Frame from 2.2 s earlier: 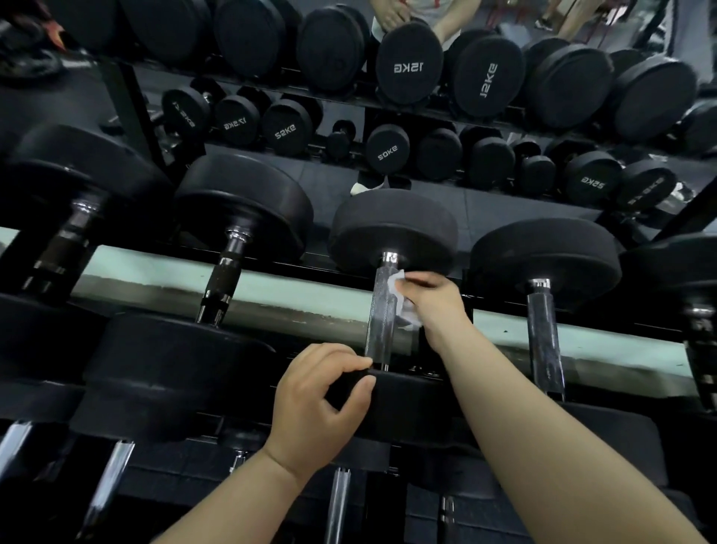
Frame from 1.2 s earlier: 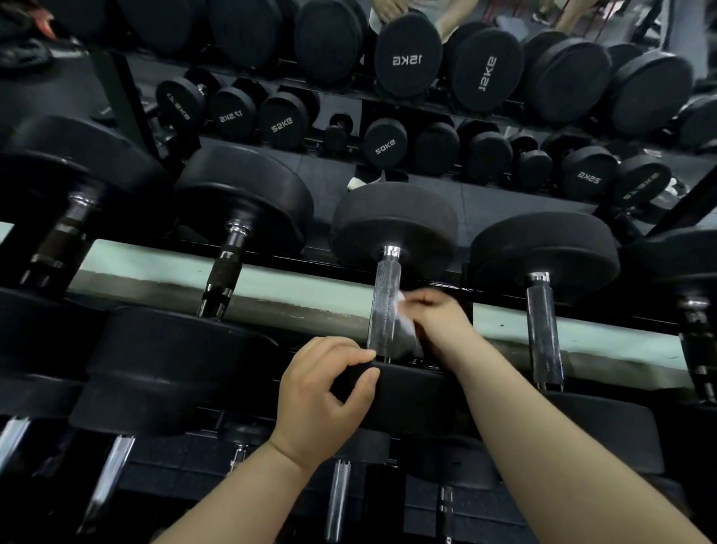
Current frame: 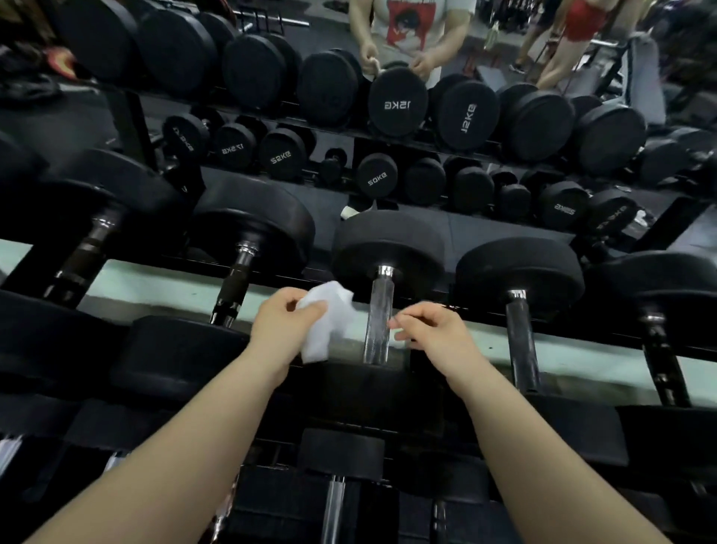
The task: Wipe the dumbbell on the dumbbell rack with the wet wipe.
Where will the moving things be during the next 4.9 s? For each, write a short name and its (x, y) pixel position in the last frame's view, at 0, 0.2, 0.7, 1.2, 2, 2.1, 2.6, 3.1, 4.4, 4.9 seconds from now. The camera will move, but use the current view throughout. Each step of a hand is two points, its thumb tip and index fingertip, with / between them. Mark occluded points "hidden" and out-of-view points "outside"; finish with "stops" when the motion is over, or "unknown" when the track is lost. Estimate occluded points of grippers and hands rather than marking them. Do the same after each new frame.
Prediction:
white wet wipe: (325, 317) (330, 324) (360, 332) (356, 349) (360, 313) (357, 335) (365, 310) (351, 341) (351, 316) (418, 510)
left hand: (321, 301)/(316, 303) (336, 306)/(331, 309) (369, 319)/(370, 313) (358, 345)/(366, 334) (367, 305)/(369, 291) (366, 328)/(368, 316) (372, 297)/(393, 299) (357, 336)/(379, 312) (344, 313)/(364, 287) (423, 498)/(432, 472)
right hand: (393, 315)/(389, 319) (393, 340)/(387, 354) (412, 336)/(403, 355) (414, 344)/(407, 358) (415, 343)/(407, 359) (417, 344)/(408, 360) (415, 344)/(405, 359) (415, 346)/(405, 360) (423, 332)/(417, 331) (418, 494)/(414, 484)

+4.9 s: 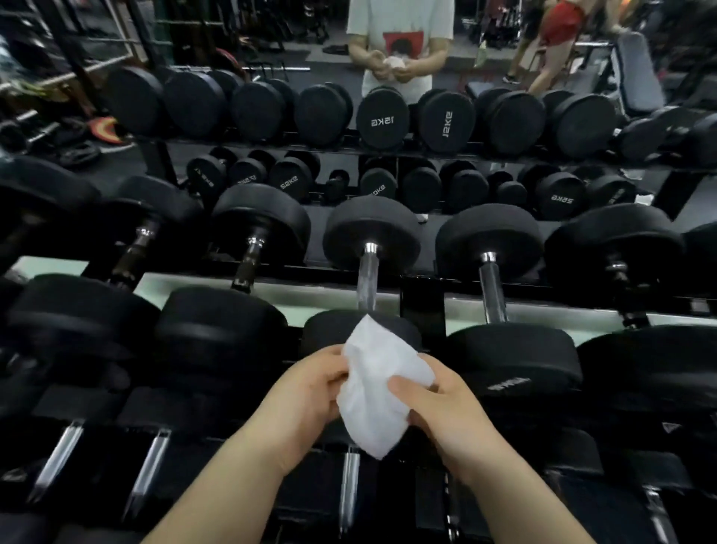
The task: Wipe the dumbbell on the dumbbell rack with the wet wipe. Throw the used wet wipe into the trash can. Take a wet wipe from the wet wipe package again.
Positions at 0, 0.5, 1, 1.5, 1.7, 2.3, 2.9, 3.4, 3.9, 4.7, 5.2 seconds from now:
white wet wipe: (376, 386) outside outside outside outside hidden outside outside hidden hidden hidden
left hand: (373, 366)/(387, 360) outside outside outside outside outside outside outside outside unknown
right hand: (379, 379)/(376, 373) outside outside outside outside unknown

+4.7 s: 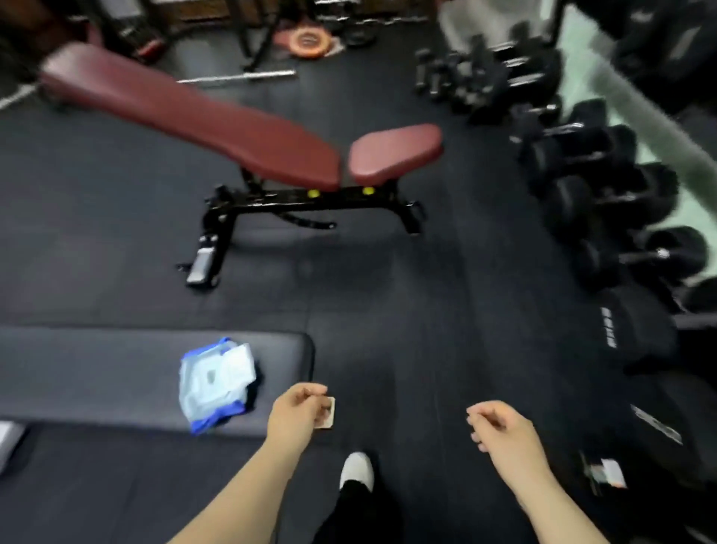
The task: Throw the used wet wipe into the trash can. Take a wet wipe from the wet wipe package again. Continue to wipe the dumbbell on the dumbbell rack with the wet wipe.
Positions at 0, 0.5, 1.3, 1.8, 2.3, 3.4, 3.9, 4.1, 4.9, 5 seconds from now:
white wet wipe: hidden hidden hidden hidden hidden (238, 311) (308, 307) (388, 309) (588, 219) (584, 195)
left hand: (316, 402)/(328, 393) (183, 448)/(187, 431) (193, 393)/(180, 359) (201, 393)/(186, 354) (202, 396)/(193, 357) (196, 354)/(195, 340) (303, 294)/(299, 309) (402, 281)/(397, 299) (582, 167)/(578, 190) (573, 145)/(575, 163)
right hand: (468, 414)/(461, 417) (273, 403)/(270, 393) (209, 374)/(212, 377) (204, 377)/(205, 381) (203, 373)/(204, 379) (252, 296)/(240, 296) (339, 287)/(327, 286) (415, 293)/(398, 290) (619, 224)/(614, 220) (620, 200)/(609, 202)

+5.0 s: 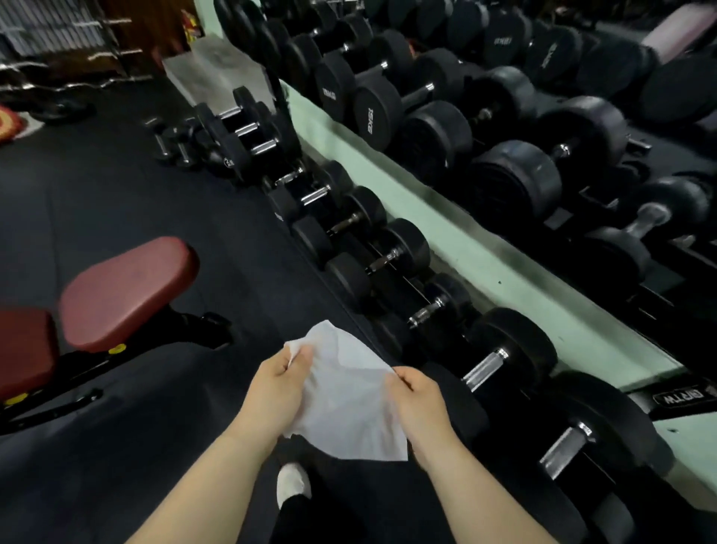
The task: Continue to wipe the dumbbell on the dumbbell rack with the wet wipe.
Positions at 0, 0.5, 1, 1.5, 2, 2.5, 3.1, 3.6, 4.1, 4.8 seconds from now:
white wet wipe: (345, 396) (308, 194) (317, 125) (352, 135) (355, 118) (320, 120) (289, 74) (283, 61) (328, 25) (334, 48)
left hand: (303, 338)/(318, 353) (285, 182)/(289, 177) (298, 115)/(312, 115) (345, 123)/(358, 128) (360, 108)/(371, 113) (321, 105)/(326, 105) (287, 75)/(287, 61) (281, 62)/(284, 49) (299, 28)/(305, 35) (300, 35)/(304, 33)
right hand: (387, 376)/(377, 384) (336, 196)/(328, 189) (346, 130)/(337, 117) (369, 137)/(368, 131) (382, 94)/(366, 117) (332, 123)/(326, 119) (296, 76)/(300, 71) (290, 61)/(285, 54) (333, 21)/(332, 20) (333, 48)/(335, 57)

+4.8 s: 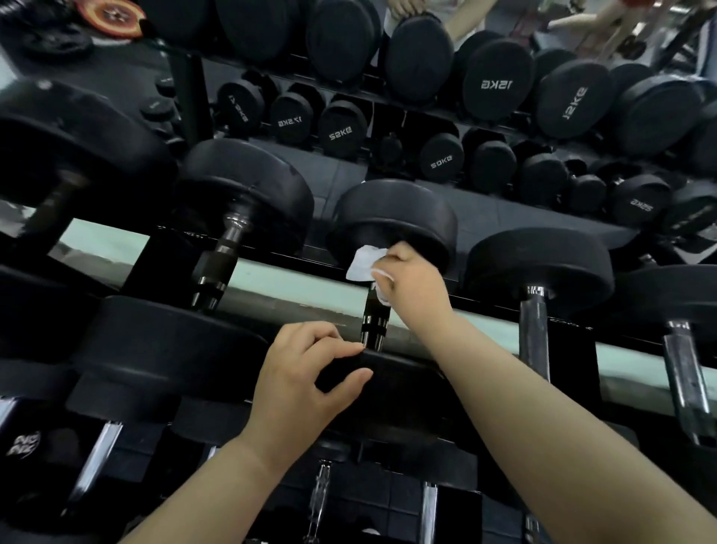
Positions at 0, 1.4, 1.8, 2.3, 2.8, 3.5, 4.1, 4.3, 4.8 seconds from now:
white wet wipe: (369, 267) (366, 296) (399, 286) (397, 307) (396, 331) (410, 310) (334, 270) (368, 282) (359, 313)
left hand: (367, 366)/(363, 340) (356, 368)/(358, 341) (357, 368)/(360, 342) (355, 369)/(360, 344) (356, 368)/(361, 343) (378, 306)/(378, 256) (333, 252)/(328, 254) (384, 271)/(370, 281) (372, 316)/(374, 306)
right hand: (378, 277)/(384, 290) (382, 308)/(369, 310) (401, 274)/(397, 276) (390, 293)/(392, 297) (384, 326)/(382, 326) (412, 283)/(414, 290) (412, 321)/(397, 336) (418, 324)/(401, 341) (419, 330)/(403, 345)

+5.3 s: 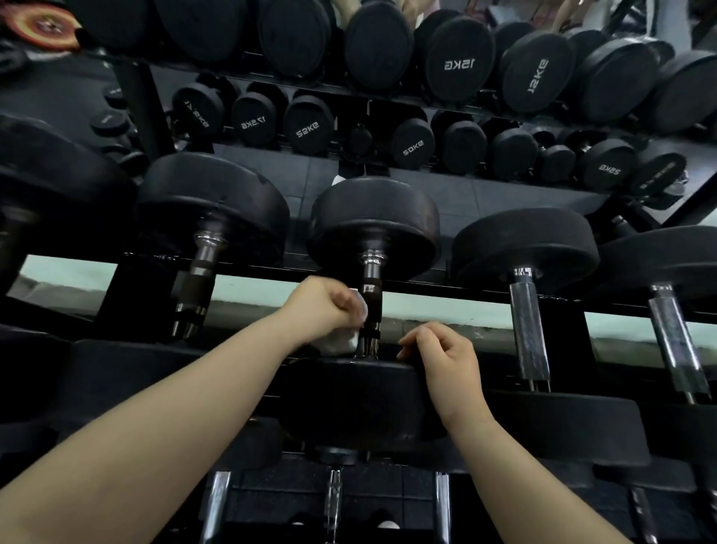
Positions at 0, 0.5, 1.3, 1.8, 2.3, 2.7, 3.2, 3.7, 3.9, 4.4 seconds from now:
white wet wipe: (346, 325) (345, 315) (340, 349) (333, 337) (326, 317) (269, 350) (213, 336) (196, 283) (180, 280) (186, 255)
left hand: (359, 320)/(367, 316) (350, 299)/(354, 287) (340, 345)/(365, 332) (342, 324)/(355, 317) (325, 317)/(330, 300) (247, 342)/(253, 340) (91, 358)/(99, 351) (102, 357)/(98, 334) stops
right hand: (413, 331)/(399, 351) (414, 332)/(399, 351) (413, 332)/(400, 352) (412, 330)/(400, 351) (414, 332)/(402, 353) (321, 322)/(329, 269) (218, 310)/(201, 314) (196, 265)/(208, 239) (181, 264)/(191, 245) (186, 256)/(188, 249)

